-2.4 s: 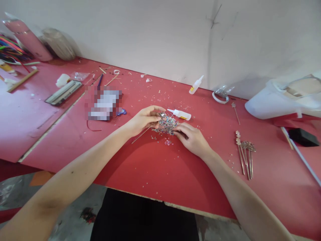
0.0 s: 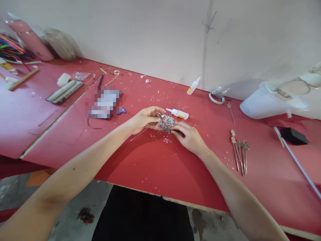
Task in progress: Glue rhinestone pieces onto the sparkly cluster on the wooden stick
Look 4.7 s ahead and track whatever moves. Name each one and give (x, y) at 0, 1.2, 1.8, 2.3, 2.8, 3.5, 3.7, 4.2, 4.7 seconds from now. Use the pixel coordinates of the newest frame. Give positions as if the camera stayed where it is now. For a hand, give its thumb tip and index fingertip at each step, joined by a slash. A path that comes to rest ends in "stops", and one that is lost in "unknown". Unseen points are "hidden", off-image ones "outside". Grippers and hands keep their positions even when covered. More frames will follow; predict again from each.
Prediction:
left hand: (161, 118)/(165, 113) (161, 119)/(165, 114) (161, 119)/(164, 114) (162, 124)/(168, 117) (164, 126)/(169, 119) (165, 125)/(170, 118) (163, 124)/(169, 118) stops

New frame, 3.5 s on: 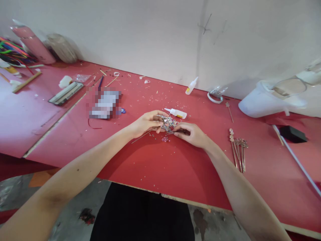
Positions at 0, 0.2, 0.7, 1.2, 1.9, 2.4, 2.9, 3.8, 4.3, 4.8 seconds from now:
hair stick with sparkly ornament head: (150, 131) (146, 129) (143, 128) (143, 129) (150, 136) (151, 137) (151, 136) (151, 136) (151, 136) (152, 140)
metal tweezers: (178, 132) (177, 131) (178, 132) (177, 132) (181, 132) (179, 138) (179, 139) (178, 139) (178, 138) (180, 134)
left hand: (163, 124)/(168, 118) (161, 123)/(167, 117) (159, 123)/(166, 117) (159, 125)/(166, 119) (162, 124)/(166, 119) (163, 126)/(166, 119) (163, 125)/(166, 118) (162, 124)/(166, 119) (163, 124)/(165, 119) (168, 132)/(170, 130)
right hand: (174, 133)/(173, 133) (174, 133)/(173, 133) (175, 133)/(173, 133) (175, 133)/(173, 133) (177, 133)/(178, 134) (177, 141)/(177, 141) (178, 142)/(176, 141) (176, 141)/(174, 140) (175, 140)/(173, 140) (179, 135)/(179, 137)

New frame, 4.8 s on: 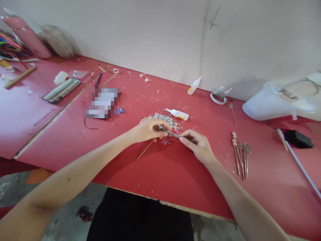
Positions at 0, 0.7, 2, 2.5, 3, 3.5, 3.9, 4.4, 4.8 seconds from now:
left hand: (169, 135)/(171, 132) (171, 136)/(170, 136) (166, 137)/(172, 130) (165, 139)/(173, 132) (165, 139)/(173, 133) (163, 140)/(173, 134) (167, 140)/(174, 133) stops

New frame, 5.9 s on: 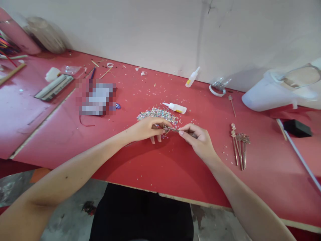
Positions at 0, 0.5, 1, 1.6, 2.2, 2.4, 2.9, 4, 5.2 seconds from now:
metal tweezers: (181, 131) (180, 132) (179, 134) (178, 136) (176, 137) (174, 138) (174, 137) (177, 134) (175, 136)
left hand: (166, 132)/(172, 128) (165, 133)/(171, 129) (163, 128)/(168, 123) (162, 127)/(167, 123) (161, 126)/(166, 122) (161, 127)/(166, 122) (160, 127)/(166, 123) (162, 127)/(165, 127) (161, 127)/(165, 126)
right hand: (179, 131)/(181, 135) (178, 132)/(180, 136) (177, 134)/(178, 137) (176, 136)/(176, 138) (174, 139)/(172, 139) (172, 140)/(170, 139) (172, 139)/(169, 138) (175, 134)/(174, 135) (173, 138)/(170, 138)

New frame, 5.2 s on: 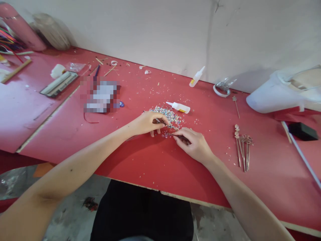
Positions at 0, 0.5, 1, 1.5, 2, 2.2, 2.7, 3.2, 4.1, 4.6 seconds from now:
hair stick with sparkly ornament head: (146, 131) (146, 131) (146, 131) (146, 131) (146, 131) (146, 131) (154, 128) stops
metal tweezers: (178, 136) (179, 136) (178, 138) (178, 139) (177, 139) (177, 139) (182, 131) stops
left hand: (164, 126)/(168, 125) (164, 126)/(167, 125) (164, 126)/(168, 125) (164, 125)/(168, 125) (164, 125)/(168, 125) (164, 125)/(168, 125) (170, 132)/(171, 130) (172, 131)/(171, 131) stops
right hand: (176, 137)/(173, 137) (178, 138)/(176, 137) (177, 140)/(175, 140) (178, 142)/(176, 140) (178, 141)/(175, 140) (178, 141)/(174, 140) (181, 132)/(181, 133) stops

